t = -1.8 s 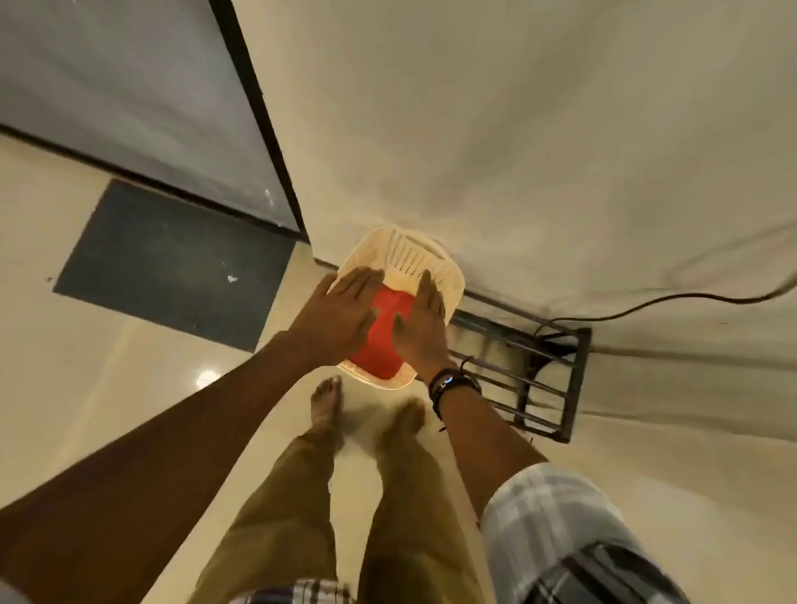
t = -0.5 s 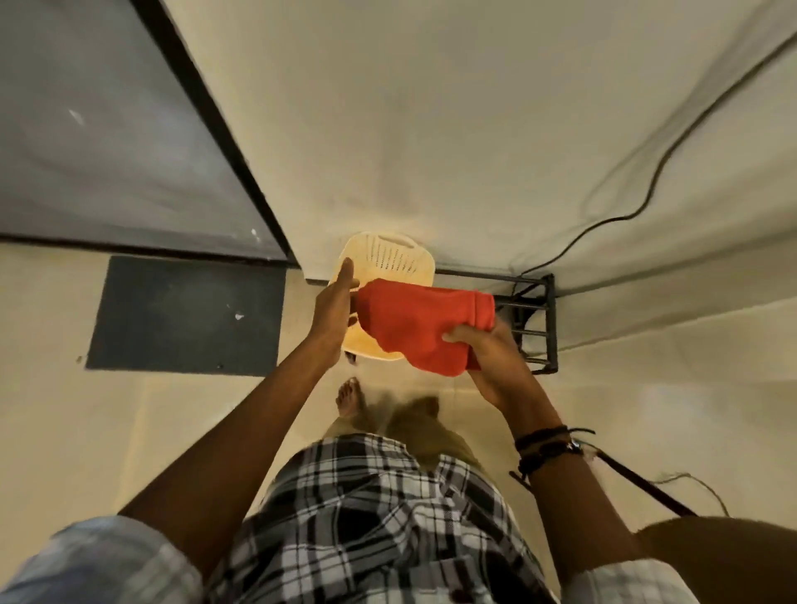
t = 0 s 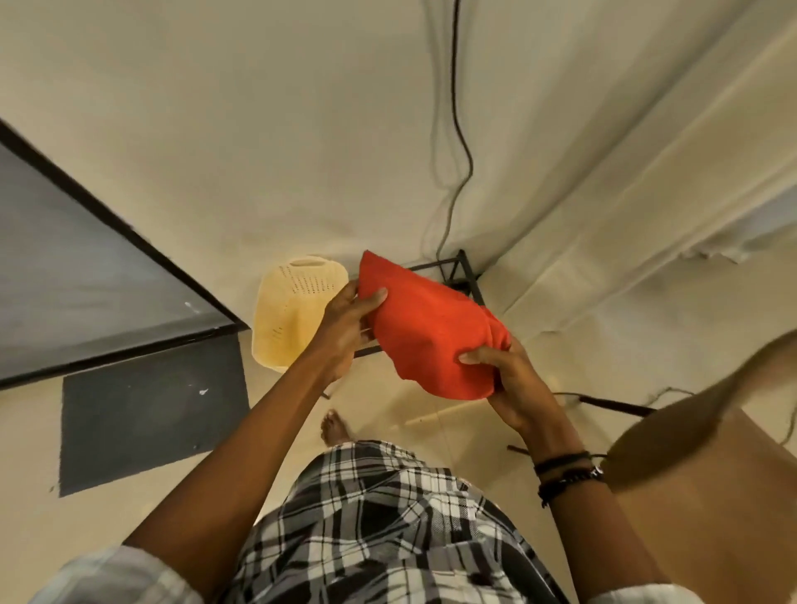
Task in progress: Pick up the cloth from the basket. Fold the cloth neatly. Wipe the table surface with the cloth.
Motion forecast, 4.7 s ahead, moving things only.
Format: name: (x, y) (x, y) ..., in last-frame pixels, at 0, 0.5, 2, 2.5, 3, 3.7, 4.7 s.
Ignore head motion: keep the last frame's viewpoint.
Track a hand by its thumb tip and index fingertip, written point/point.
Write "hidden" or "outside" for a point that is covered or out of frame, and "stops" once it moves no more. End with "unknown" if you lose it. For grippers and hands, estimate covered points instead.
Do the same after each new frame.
red cloth: (430, 330) (549, 416) outside outside outside outside outside
left hand: (388, 293)/(382, 278) (550, 400)/(520, 325) outside outside outside outside outside
right hand: (459, 360)/(460, 310) (575, 462)/(622, 412) outside outside outside outside outside

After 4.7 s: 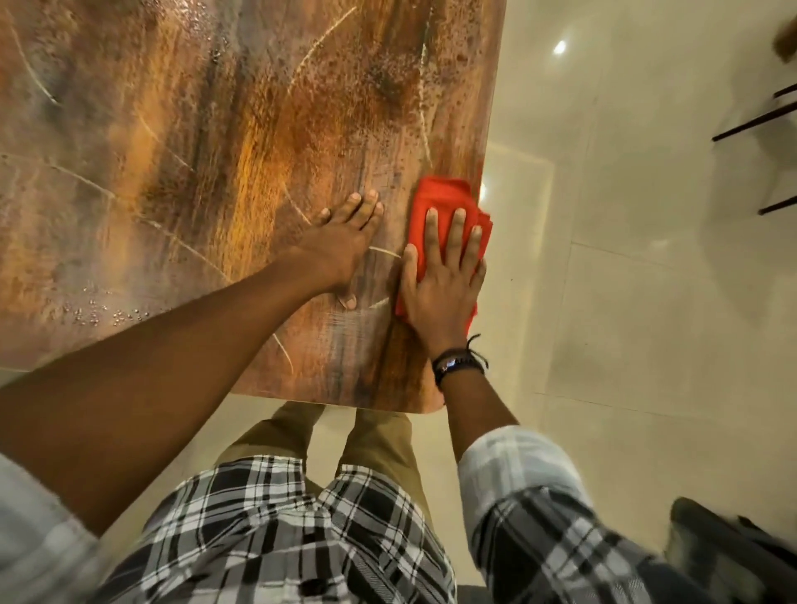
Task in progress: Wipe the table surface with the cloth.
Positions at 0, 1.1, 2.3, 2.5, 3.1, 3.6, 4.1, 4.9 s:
red cloth: (445, 247) (420, 270) (412, 310) (433, 269) (464, 90) (439, 177) (458, 49) outside
left hand: (352, 304)/(375, 199) (347, 300)/(375, 199) (378, 172)/(382, 138) (383, 117)/(380, 79) (387, 122)/(390, 88) (385, 114)/(379, 76) (385, 117)/(381, 79) (386, 111)/(382, 75)
right hand: (414, 252)/(441, 217) (388, 269)/(410, 236) (378, 318)/(401, 279) (402, 269)/(428, 230) (434, 94)/(458, 62) (408, 180)/(433, 143) (428, 52)/(453, 17) outside

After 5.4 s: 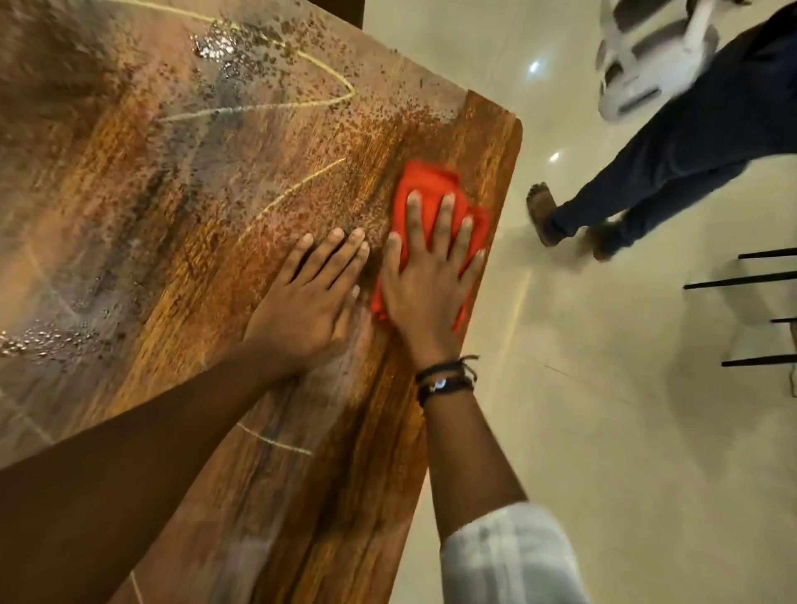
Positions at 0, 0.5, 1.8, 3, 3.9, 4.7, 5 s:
red cloth: (431, 243) (472, 128) (454, 284) (348, 405) (347, 368) (314, 435) (288, 592)
left hand: (354, 290)/(358, 243) (352, 288)/(358, 243) (353, 292)/(359, 247) (242, 417)/(265, 365) (238, 418)/(263, 365) (226, 440)/(263, 372) (225, 439)/(261, 374)
right hand: (397, 241)/(423, 200) (447, 110)/(473, 85) (427, 279)/(459, 243) (310, 395)/(346, 349) (305, 362)/(342, 321) (271, 427)/(321, 386) (250, 590)/(306, 542)

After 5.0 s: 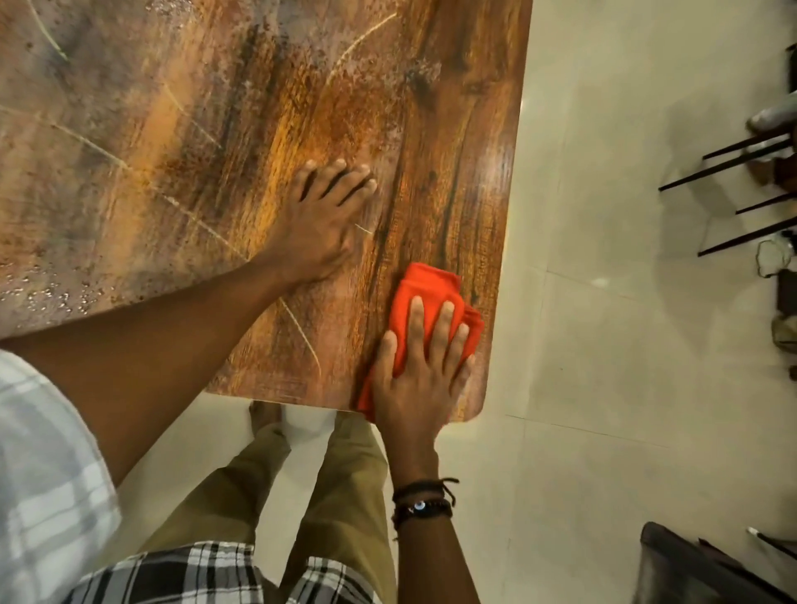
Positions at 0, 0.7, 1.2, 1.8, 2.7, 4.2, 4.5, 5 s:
red cloth: (421, 339) (363, 310) (386, 211) (367, 249) (367, 211) (409, 52) (396, 87) (417, 39)
left hand: (354, 226)/(365, 186) (327, 166)/(327, 128) (318, 172)/(321, 133) (314, 175)/(321, 137) (316, 97)/(313, 64) (313, 95)/(316, 62) (313, 93)/(315, 58) outside
right hand: (392, 340)/(426, 304) (328, 298)/(363, 260) (350, 203)/(381, 170) (334, 237)/(367, 201) (333, 202)/(357, 164) (379, 33)/outside (359, 80)/(378, 41) (388, 20)/outside

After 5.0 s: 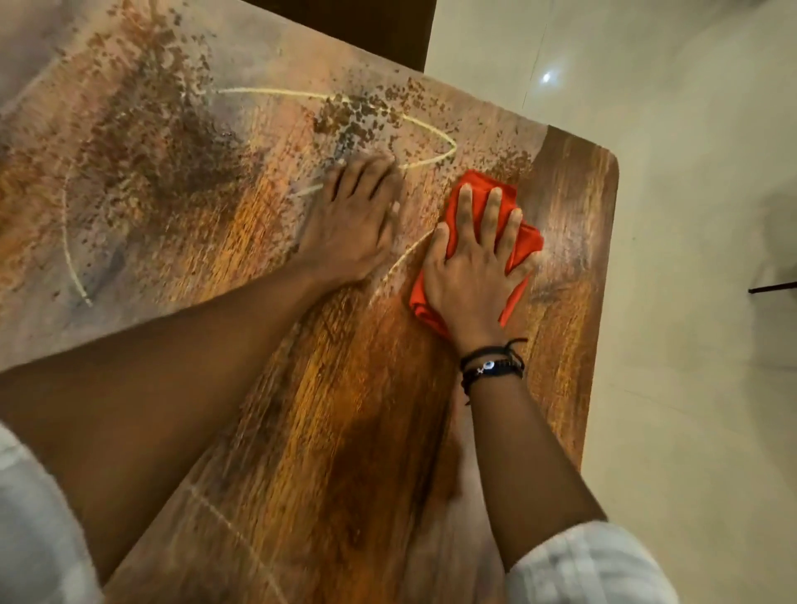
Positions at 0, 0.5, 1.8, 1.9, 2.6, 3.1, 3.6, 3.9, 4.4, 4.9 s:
red cloth: (477, 249) (550, 156) (588, 176) (563, 171) (425, 361) (435, 292) (403, 346) (422, 308) (474, 127) (422, 264)
left hand: (396, 210)/(391, 170) (396, 213)/(400, 171) (398, 218)/(402, 179) (397, 220)/(402, 179) (368, 265)/(366, 227) (332, 316)/(338, 268) stops
right hand: (444, 231)/(473, 189) (532, 119)/(560, 103) (576, 146)/(602, 128) (540, 142)/(567, 118) (377, 345)/(399, 297) (390, 272)/(419, 229) (355, 336)/(374, 287) (380, 294)/(403, 248) (439, 99)/(461, 70) (376, 260)/(399, 218)

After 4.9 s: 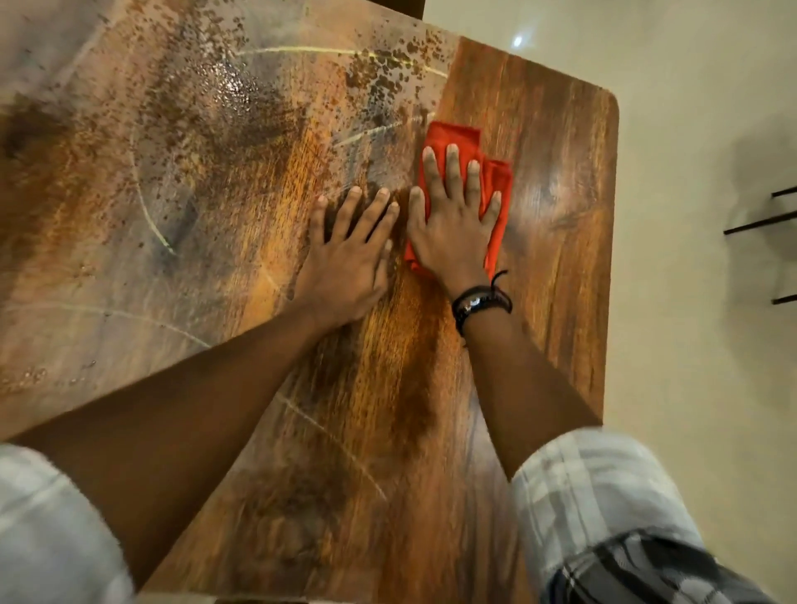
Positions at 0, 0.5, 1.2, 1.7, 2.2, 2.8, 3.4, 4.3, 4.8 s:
red cloth: (460, 197) (450, 288) (421, 478) (400, 498) (395, 414) (365, 469) (379, 409) (425, 256) (379, 365)
left hand: (388, 248)/(391, 204) (385, 248)/(388, 205) (322, 401)/(319, 348) (283, 434)/(279, 375) (286, 432)/(283, 374) (280, 429)/(279, 371) (280, 431)/(280, 372) (316, 284)/(315, 238) (336, 191)/(330, 160)
right hand: (419, 196)/(436, 157) (409, 281)/(429, 237) (371, 469)/(395, 417) (351, 485)/(377, 432) (349, 410)/(375, 357) (320, 462)/(344, 407) (330, 405)/(357, 353) (385, 245)/(412, 204) (330, 366)/(352, 317)

